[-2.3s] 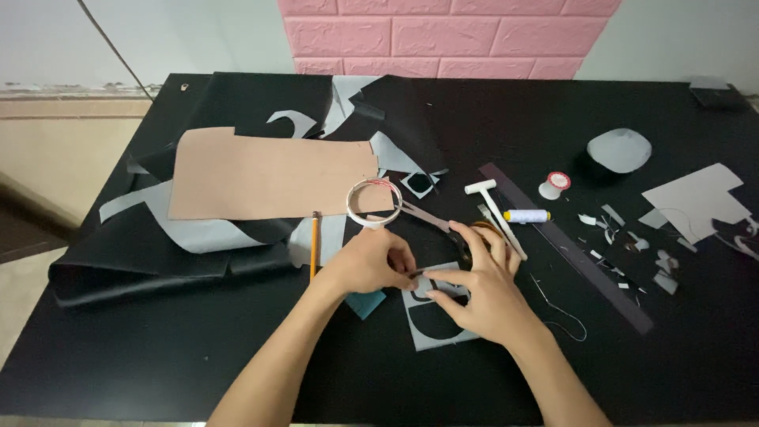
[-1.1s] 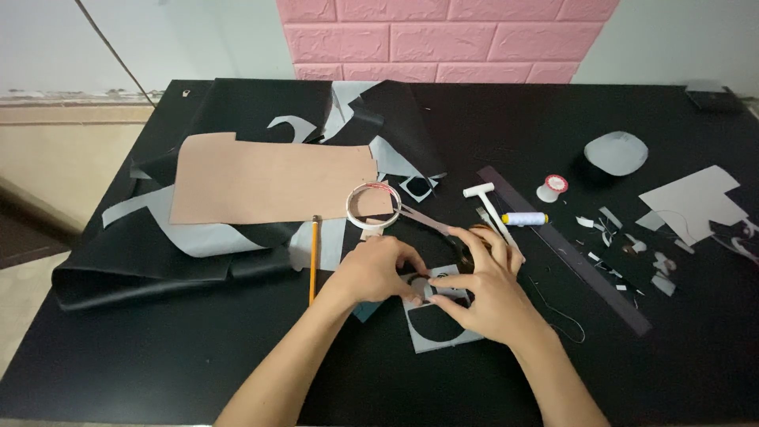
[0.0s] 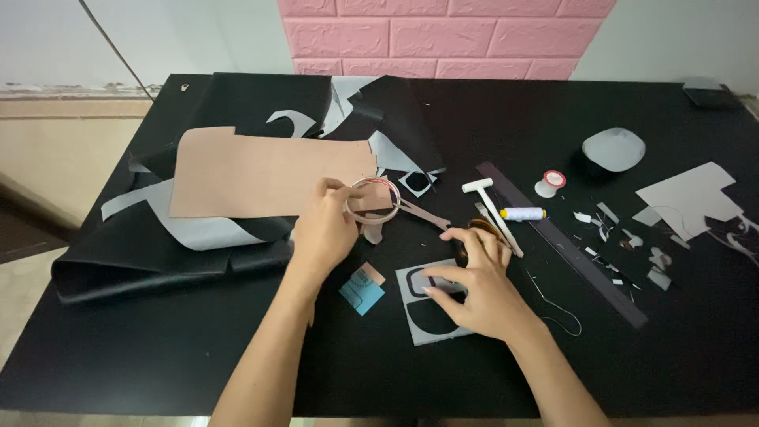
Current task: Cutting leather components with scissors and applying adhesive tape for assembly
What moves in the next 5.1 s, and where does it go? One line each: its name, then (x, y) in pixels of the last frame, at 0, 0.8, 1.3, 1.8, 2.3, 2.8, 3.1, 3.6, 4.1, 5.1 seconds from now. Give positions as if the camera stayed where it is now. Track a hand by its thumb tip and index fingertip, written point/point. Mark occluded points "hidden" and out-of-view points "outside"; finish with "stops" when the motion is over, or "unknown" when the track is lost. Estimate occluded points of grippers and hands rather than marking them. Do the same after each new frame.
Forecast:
white tape roll: (372, 200) (373, 211) (401, 210) (458, 245) (467, 245) (451, 248) (445, 256) (451, 251) (453, 250) (463, 248)
left hand: (350, 215)/(362, 199) (369, 226)/(370, 217) (407, 240)/(403, 221) (458, 272)/(453, 271) (447, 260)/(457, 260) (434, 242)/(443, 247) (422, 226)/(428, 241) (426, 220)/(438, 227) (418, 214)/(428, 228) (400, 203)/(408, 226)
right hand: (432, 292)/(428, 280) (431, 294)/(425, 291) (435, 278)/(439, 256) (473, 245)/(478, 234) (489, 239)/(490, 225) (471, 244)/(475, 229) (461, 245)/(459, 226) (454, 250)/(451, 245) (458, 259)/(448, 240) (457, 273)/(439, 254)

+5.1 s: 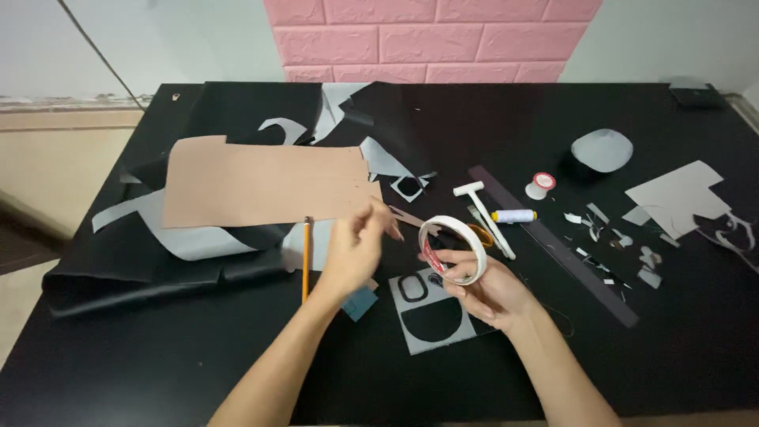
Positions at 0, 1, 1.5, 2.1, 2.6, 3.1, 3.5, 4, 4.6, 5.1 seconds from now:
white tape roll: (452, 250) (469, 236) (488, 213) (490, 216) (459, 219) (462, 221) (464, 223) (461, 226) (458, 231) (452, 237)
left hand: (387, 208)/(396, 230) (430, 239)/(439, 241) (590, 243)/(575, 252) (465, 233)/(473, 218) (449, 238)/(449, 229) (443, 239)/(445, 235) (443, 241)/(442, 237) (437, 240)/(437, 240) stops
right hand: (447, 275)/(429, 257) (486, 240)/(493, 215) (495, 240)/(487, 225) (497, 222)/(465, 227) (443, 249)/(435, 270) (444, 253)/(435, 266) (448, 255)/(437, 257) (439, 259)/(435, 251) (437, 259)/(436, 264) (449, 254)/(450, 272)

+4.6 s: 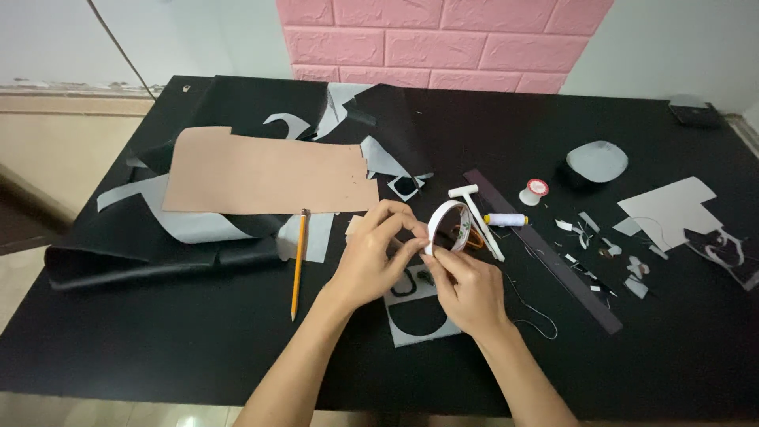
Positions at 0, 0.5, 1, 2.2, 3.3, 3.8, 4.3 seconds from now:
white tape roll: (448, 228) (442, 234) (445, 224) (385, 262) (368, 241) (375, 250) (373, 246)
scissors with amber handles: (458, 235) (458, 235) (458, 235) (435, 234) (449, 249) (434, 251) (433, 250)
left hand: (425, 239)/(421, 237) (427, 237)/(423, 236) (436, 244)/(427, 208) (386, 271)/(398, 262) (382, 250)/(390, 215) (389, 257)/(398, 222) (386, 256)/(391, 219)
right hand: (427, 255)/(427, 260) (439, 250)/(439, 268) (451, 245)/(439, 240) (457, 258)/(452, 241) (480, 281)/(465, 240) (463, 277)/(439, 245) (459, 271)/(437, 241)

